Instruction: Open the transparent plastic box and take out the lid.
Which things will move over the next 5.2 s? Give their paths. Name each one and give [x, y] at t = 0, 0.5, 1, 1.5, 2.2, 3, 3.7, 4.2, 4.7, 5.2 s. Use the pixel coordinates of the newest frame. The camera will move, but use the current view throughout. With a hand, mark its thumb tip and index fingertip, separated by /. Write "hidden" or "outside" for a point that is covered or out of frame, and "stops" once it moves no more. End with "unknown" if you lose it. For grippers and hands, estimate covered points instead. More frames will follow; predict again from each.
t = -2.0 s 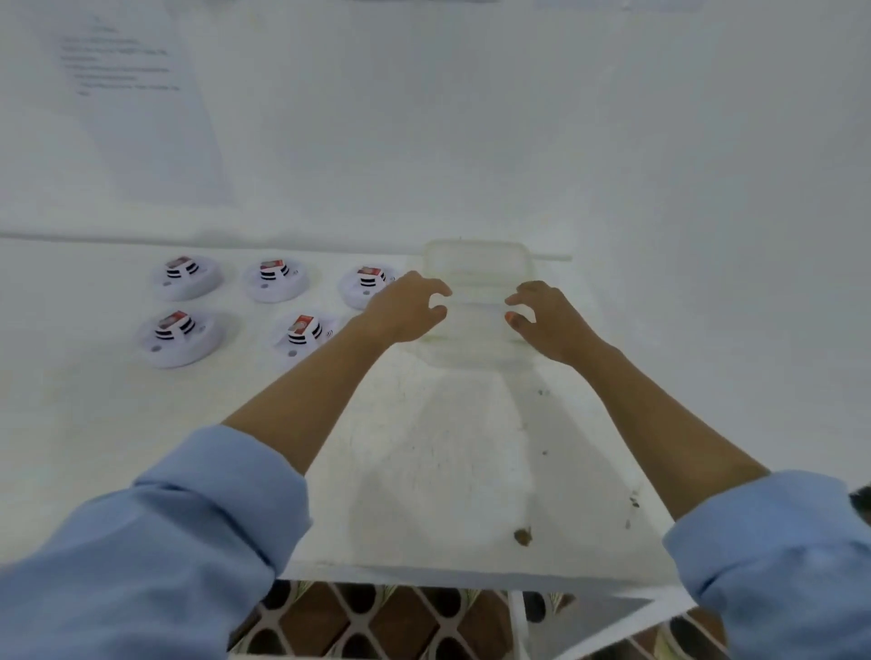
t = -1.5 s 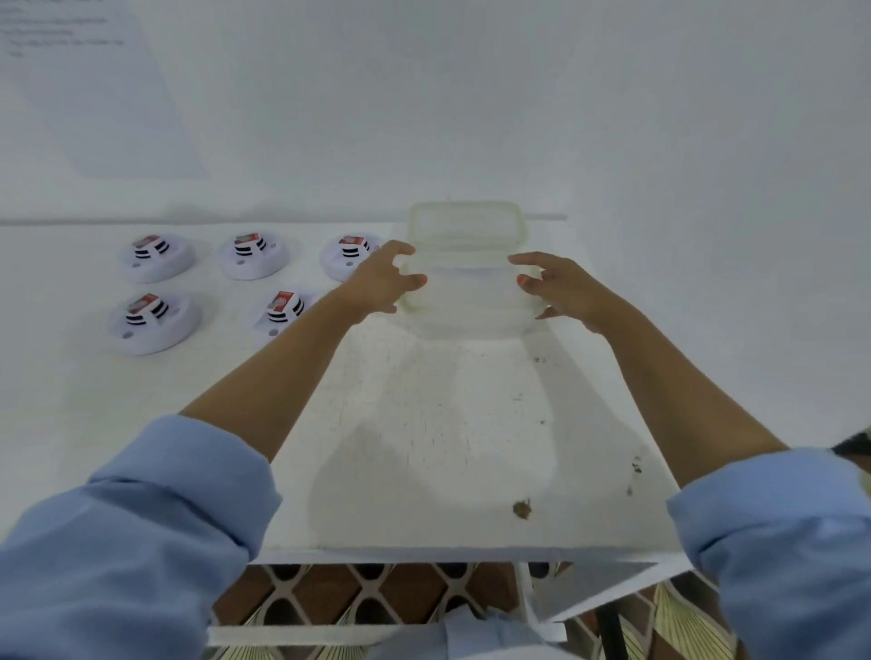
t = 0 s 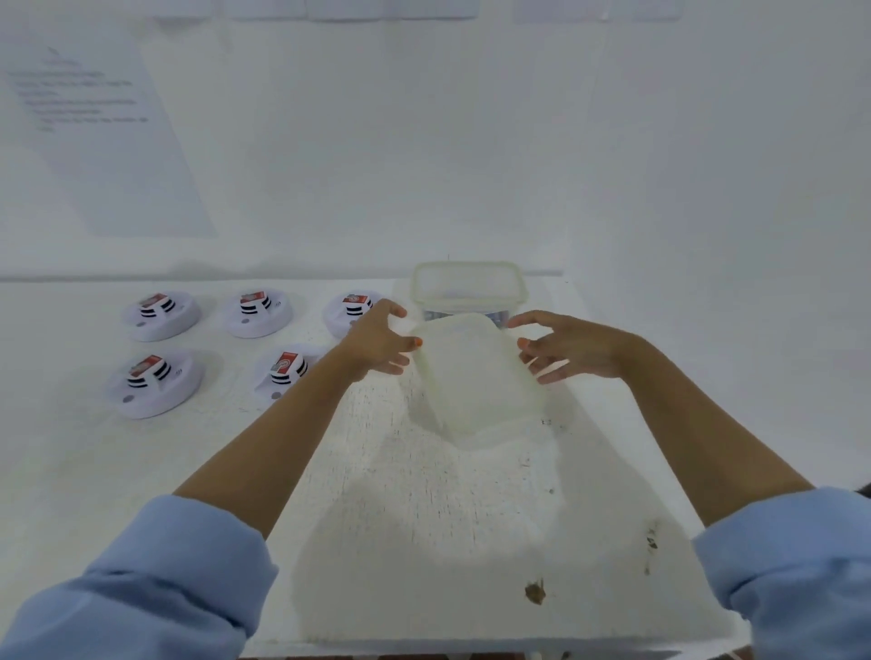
large clear lid with green rim: [476, 370] [479, 370] [474, 369] [471, 347] [471, 329] [479, 437] [475, 455] stops
large clear plastic box: [476, 388] [479, 387] [474, 387] [471, 363] [469, 354] stops
left hand: [421, 342]/[408, 320] [437, 361]/[415, 321] [449, 339]/[439, 303] [435, 352]/[417, 330] [395, 335]/[394, 303] [374, 448]/[410, 445] [418, 283]/[406, 276] [421, 285]/[433, 272] [422, 284]/[431, 273] [432, 274]/[397, 248]
right hand: [517, 349]/[503, 332] [506, 355]/[501, 332] [524, 400]/[510, 324] [519, 315]/[530, 300] [559, 347]/[548, 321] [574, 459]/[552, 456] [516, 275]/[510, 266] [511, 290]/[500, 273] [514, 292]/[505, 271] [510, 283]/[516, 248]

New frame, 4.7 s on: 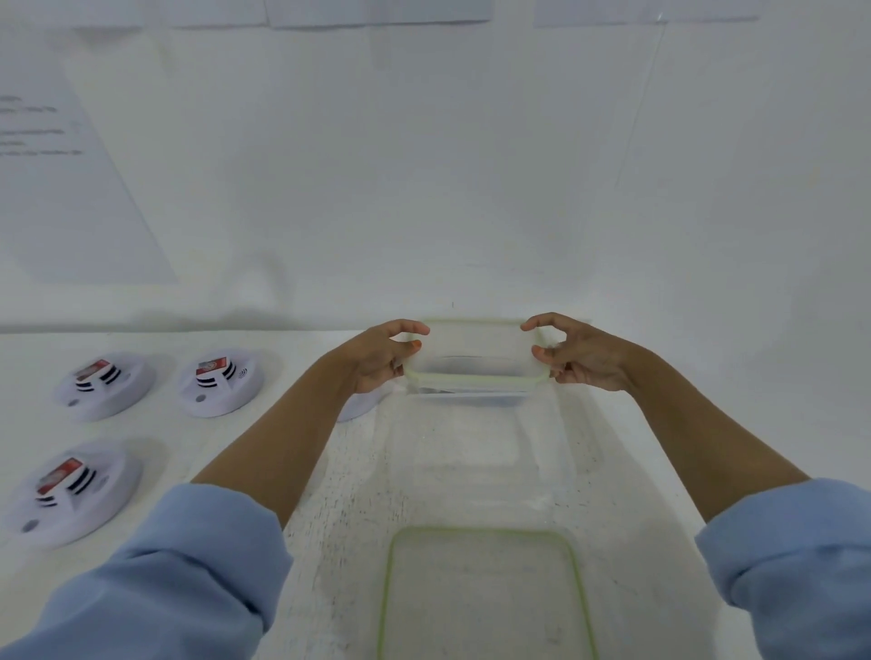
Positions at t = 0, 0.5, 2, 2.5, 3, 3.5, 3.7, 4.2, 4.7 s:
small clear lid with green rim: [478, 351] [479, 333] [475, 334] [478, 335] [472, 341] [471, 343] [470, 343] [480, 304] [512, 398]
small clear box of batteries: [475, 381] [475, 365] [477, 357] [479, 356] [469, 369] stops
left hand: [418, 348]/[429, 337] [431, 338]/[389, 301] [450, 340]/[411, 308] [440, 329]/[412, 283] [425, 358]/[388, 324] [425, 347]/[415, 314] [420, 350]/[427, 319] [408, 300]/[410, 260] [380, 380]/[384, 355]
right hand: [533, 361]/[521, 335] [528, 351]/[534, 302] [505, 327]/[495, 303] [522, 357]/[525, 312] [534, 324]/[524, 315] [515, 342]/[516, 315] [516, 346]/[513, 323] [555, 326]/[566, 256] [627, 421]/[634, 390]

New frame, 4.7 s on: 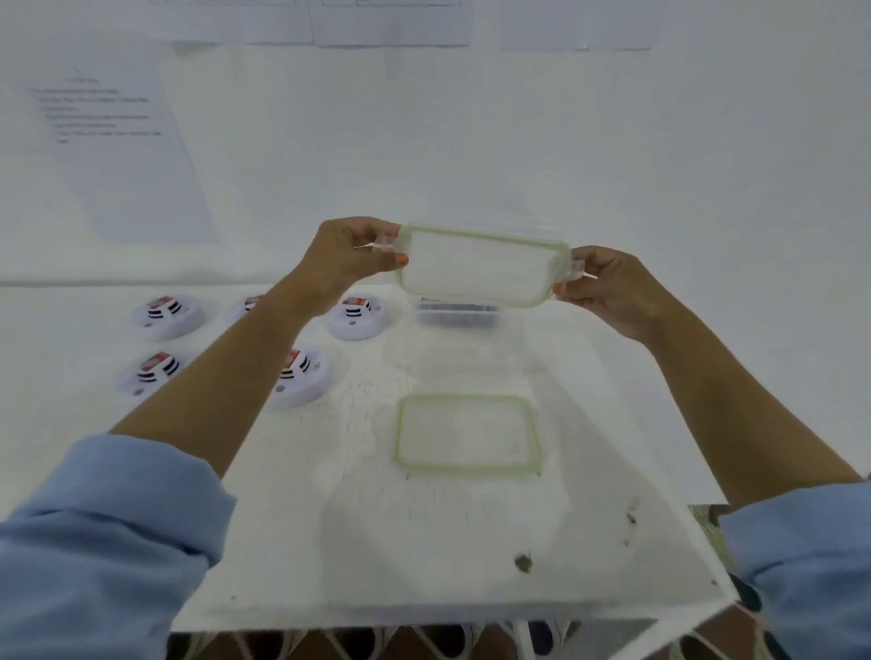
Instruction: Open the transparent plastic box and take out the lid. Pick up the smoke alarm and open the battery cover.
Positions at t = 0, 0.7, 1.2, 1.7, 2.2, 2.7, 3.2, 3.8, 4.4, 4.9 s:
small clear lid with green rim: [482, 265] [472, 426] [469, 427] [465, 424] [467, 411] stops
white round smoke alarm: [298, 373] [298, 373] [298, 373] [298, 373] [298, 373] [298, 373] [298, 373] [298, 373] [296, 371] [323, 304]
left hand: [400, 263]/[405, 238] [382, 431]/[401, 437] [411, 435]/[417, 408] [408, 438]/[416, 404] [410, 425]/[417, 393] [411, 422]/[418, 391] [385, 386]/[379, 355] [274, 384]/[268, 331] [285, 405]/[289, 341] [326, 347]/[321, 249]
right hand: [557, 295]/[556, 266] [559, 436]/[535, 420] [523, 431]/[516, 401] [520, 443]/[514, 408] [519, 430]/[513, 394] [520, 430]/[512, 396] [519, 378]/[525, 342] [314, 369]/[325, 315] [299, 405]/[304, 360] [320, 337]/[328, 270]

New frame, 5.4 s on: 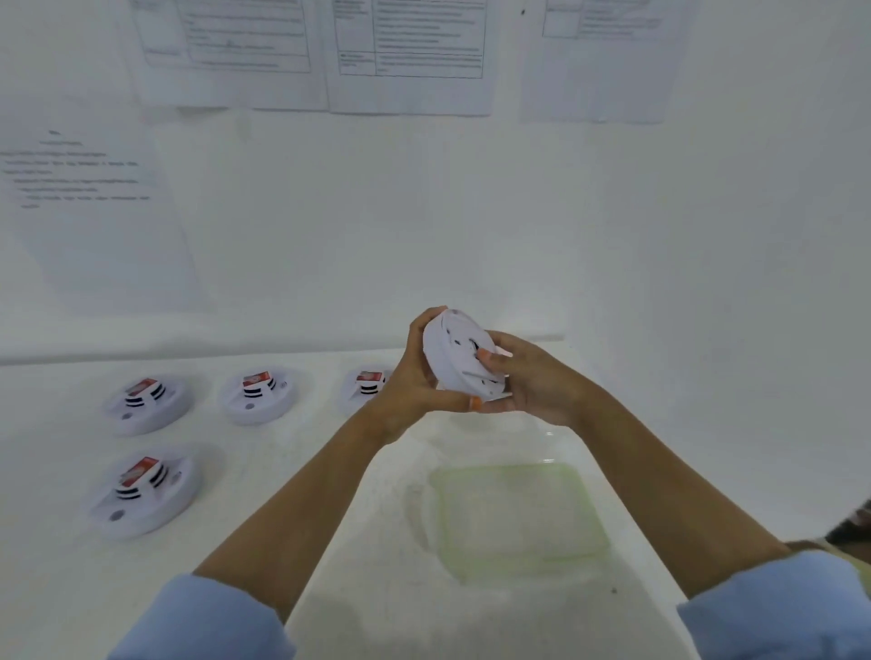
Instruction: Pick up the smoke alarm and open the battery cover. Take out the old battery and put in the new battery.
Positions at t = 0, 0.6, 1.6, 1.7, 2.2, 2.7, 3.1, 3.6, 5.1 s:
white round smoke alarm: [463, 355] [474, 380] [465, 365] [464, 365] [451, 368] [426, 400] [439, 430] [440, 391] [414, 355]
white battery cover plate: [471, 348] [473, 376] [465, 361] [465, 361] [474, 357] [503, 461] [506, 508] stops
black AA battery: hidden hidden hidden hidden hidden [471, 440] [471, 440] [478, 398] [464, 399]
left hand: [487, 412]/[456, 316] [485, 433]/[459, 345] [478, 413]/[457, 330] [476, 416]/[457, 332] [458, 417]/[442, 332] [435, 463]/[416, 362] [453, 495]/[425, 391] [454, 457]/[427, 353] [429, 407]/[401, 325]
right hand: [474, 351]/[456, 344] [474, 378]/[478, 355] [472, 398]/[459, 335] [473, 398]/[458, 338] [486, 390]/[468, 333] [522, 498]/[491, 432] [527, 538]/[493, 480] [457, 413]/[446, 362] [464, 430]/[462, 391]

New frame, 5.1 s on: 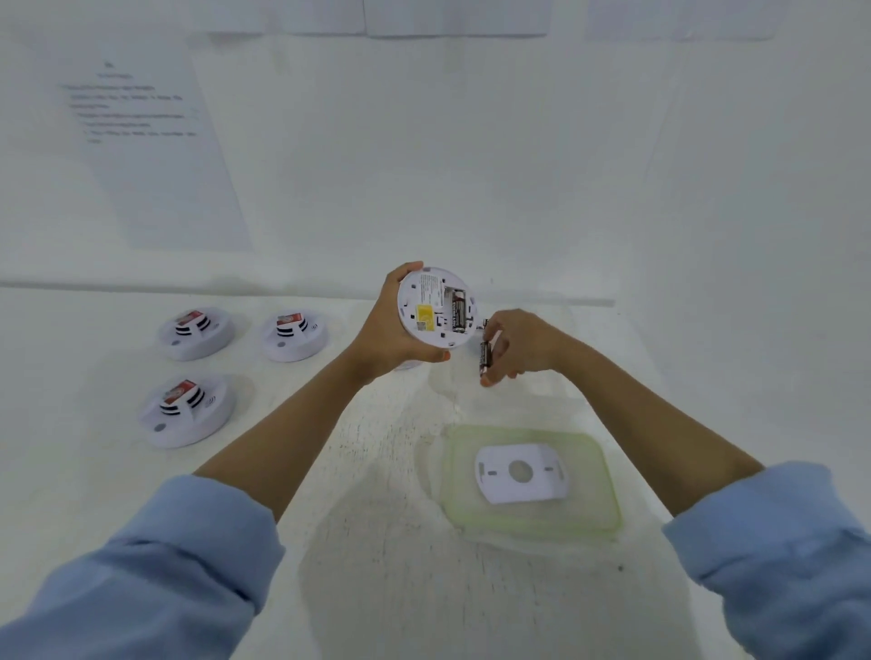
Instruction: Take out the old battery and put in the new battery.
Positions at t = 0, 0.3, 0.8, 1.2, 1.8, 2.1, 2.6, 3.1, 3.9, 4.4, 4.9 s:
white round smoke alarm: [437, 306] [442, 314] [446, 310] [442, 310] [429, 299] [426, 295] [428, 286] [430, 285] [450, 283] stops
black AA battery: [485, 355] [470, 379] stops
black AA battery: [459, 312] [459, 312] [464, 312] [463, 313] [490, 385] [480, 387] stops
black AA battery: hidden hidden hidden hidden hidden hidden [472, 326] [464, 271] [464, 280] [456, 278] [458, 284]
left hand: [447, 360]/[427, 274] [451, 366]/[430, 279] [461, 360]/[434, 275] [455, 362]/[431, 279] [445, 346]/[415, 268] [441, 338]/[413, 263] [443, 325]/[414, 258] [443, 329]/[417, 258] [459, 340]/[441, 253] [455, 332]/[433, 251] [456, 338]/[434, 258]
right hand: [484, 388]/[487, 348] [477, 395]/[471, 375] [459, 296]/[464, 295] [455, 300]/[474, 294] [487, 379]/[492, 371] [485, 335]/[482, 335] [469, 335]/[471, 322] [463, 292]/[460, 262] [469, 310]/[465, 270] [458, 307]/[456, 268] [460, 310]/[455, 275]

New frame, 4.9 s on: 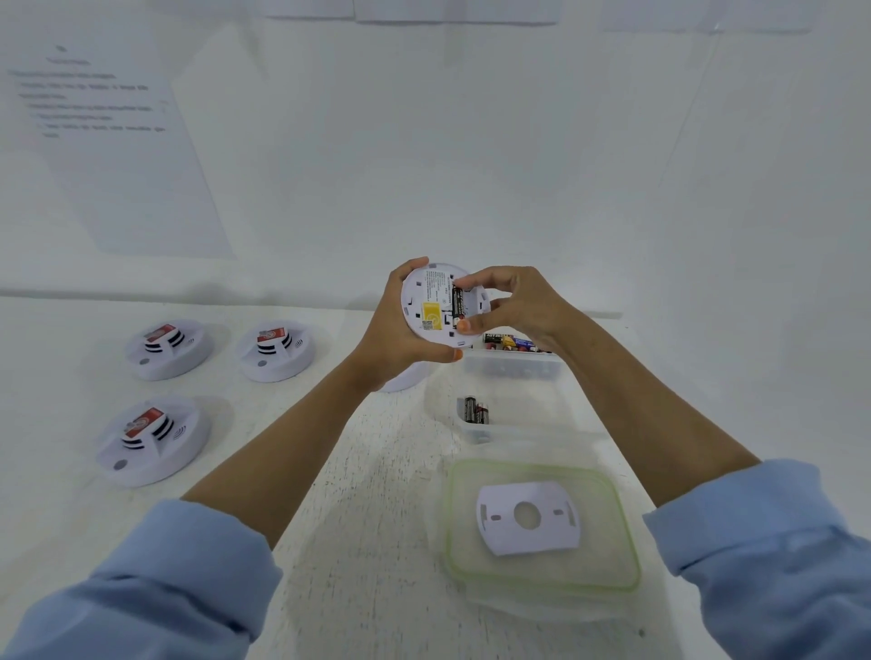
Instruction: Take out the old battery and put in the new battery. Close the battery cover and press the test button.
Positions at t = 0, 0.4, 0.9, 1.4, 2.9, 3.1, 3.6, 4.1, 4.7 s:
white round smoke alarm: [442, 305] [441, 304] [442, 303] [438, 297] [441, 320] [444, 334] [450, 411] [432, 483] [427, 406]
white battery cover plate: [527, 517] [527, 517] [527, 517] [527, 517] [527, 517] [527, 517] [527, 517] [519, 510] [562, 445]
black and red AA battery: hidden hidden hidden hidden [471, 323] [475, 338] [485, 410] stops
left hand: [455, 363]/[430, 272] [450, 359]/[427, 272] [452, 362]/[430, 270] [449, 352]/[424, 265] [451, 386]/[424, 288] [457, 407]/[428, 300] [469, 499]/[434, 361] [447, 581]/[410, 428] [442, 488]/[410, 359]
right hand: [460, 332]/[455, 292] [461, 323]/[453, 284] [454, 324]/[458, 289] [488, 320]/[480, 317] [470, 309]/[471, 298] [473, 324]/[468, 326] [496, 429]/[495, 374] [526, 556]/[510, 477] [564, 493]/[545, 411]

